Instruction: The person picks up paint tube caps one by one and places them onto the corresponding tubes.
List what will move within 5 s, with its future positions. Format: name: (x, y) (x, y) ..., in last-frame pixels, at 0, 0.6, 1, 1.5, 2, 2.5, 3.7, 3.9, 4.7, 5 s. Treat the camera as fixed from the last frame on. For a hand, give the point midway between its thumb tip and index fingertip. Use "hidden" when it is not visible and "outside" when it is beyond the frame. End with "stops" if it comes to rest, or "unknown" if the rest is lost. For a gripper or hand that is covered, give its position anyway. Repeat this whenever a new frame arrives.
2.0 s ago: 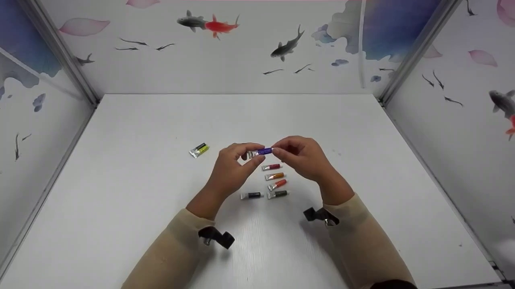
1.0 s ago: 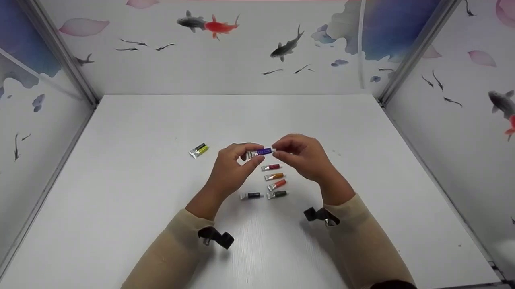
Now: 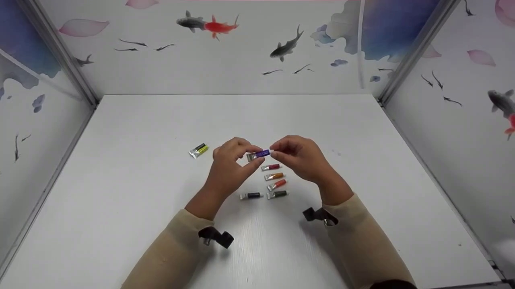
purple paint tube: (259, 154) (254, 156) (252, 166) (252, 178) (252, 183) stops
yellow paint tube: (201, 151) (201, 151) (201, 151) (201, 151) (201, 151) (201, 151) (202, 150) (202, 150) (203, 144) (207, 138)
small white tube cap: (272, 151) (266, 154) (263, 166) (262, 178) (261, 183) stops
small white tube cap: hidden hidden hidden hidden (342, 154) (342, 154) (342, 151) (339, 151) (337, 142) (328, 133)
left hand: (267, 156) (262, 158) (259, 168) (258, 180) (257, 183) (244, 169) (205, 153) (204, 153) (208, 146) (214, 138)
right hand: (275, 155) (295, 135) (310, 128) (322, 129) (341, 135) (346, 141) (345, 151) (343, 154) (341, 144) (331, 136)

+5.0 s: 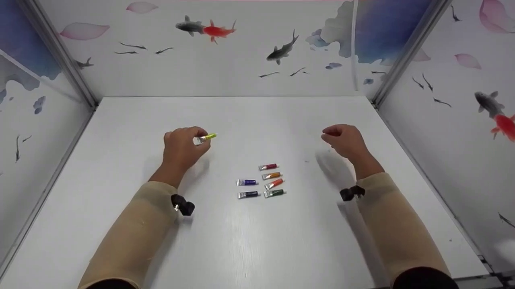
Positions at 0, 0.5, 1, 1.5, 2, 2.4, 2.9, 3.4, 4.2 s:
yellow paint tube: (206, 137) (227, 134) (239, 135) (247, 138) (251, 140) (252, 142) (255, 143) stops
small white tube cap: (323, 133) (306, 129) (291, 132) (281, 135) (280, 137) (277, 139) (273, 141) stops
left hand: (213, 139) (233, 134) (244, 135) (252, 138) (254, 140) (256, 143) (260, 144) (262, 145) (263, 147)
right hand: (326, 136) (309, 132) (293, 133) (285, 136) (283, 140) (280, 142) (276, 145) stops

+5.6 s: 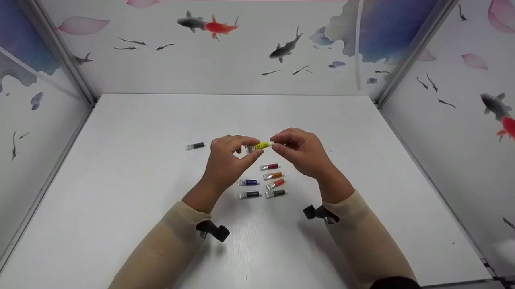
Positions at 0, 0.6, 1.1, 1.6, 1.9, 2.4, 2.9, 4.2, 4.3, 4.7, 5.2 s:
yellow paint tube: (258, 147) (259, 147) (259, 146) (258, 146) (259, 147) (259, 147) (260, 148) (247, 160) (247, 162) (244, 169) (246, 171)
small white tube cap: (272, 143) (273, 144) (273, 143) (274, 144) (273, 144) (272, 144) (272, 144) (259, 160) (259, 162) (254, 170) (254, 171)
left hand: (265, 148) (266, 148) (266, 148) (265, 148) (266, 149) (266, 148) (266, 149) (255, 161) (254, 164) (251, 171) (250, 172)
right hand: (275, 146) (277, 147) (278, 142) (276, 146) (275, 147) (275, 147) (274, 147) (281, 144) (281, 143) (286, 142) (303, 136)

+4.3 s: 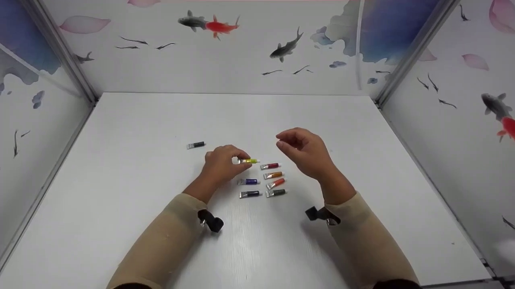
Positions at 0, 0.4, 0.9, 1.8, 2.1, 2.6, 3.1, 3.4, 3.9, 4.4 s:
dark green paint tube: (196, 145) (196, 145) (196, 145) (196, 145) (196, 145) (196, 145) (197, 145) (197, 142) (208, 136) (224, 136)
small white tube cap: (259, 161) (255, 169) stops
small white tube cap: hidden hidden hidden hidden (332, 151) (332, 150) (330, 149) (330, 147) (325, 138) (310, 136)
left hand: (254, 163) (252, 170) (250, 172) (219, 146) (202, 144) (200, 147) (200, 147) (200, 145) (211, 138) (228, 138)
right hand: (281, 143) (287, 141) (304, 135) (332, 139) (336, 143) (336, 151) (334, 152) (335, 148) (328, 140) (314, 139)

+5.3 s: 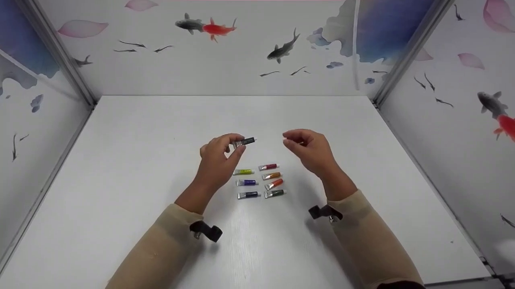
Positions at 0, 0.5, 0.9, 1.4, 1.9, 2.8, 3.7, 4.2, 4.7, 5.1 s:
dark green paint tube: (245, 142) (254, 146) (257, 148) (258, 150) stops
small white tube cap: (284, 138) (277, 143) (274, 145) (272, 148) stops
left hand: (248, 144) (257, 148) (261, 150) (262, 151) stops
right hand: (287, 140) (280, 145) (277, 148) (275, 151) stops

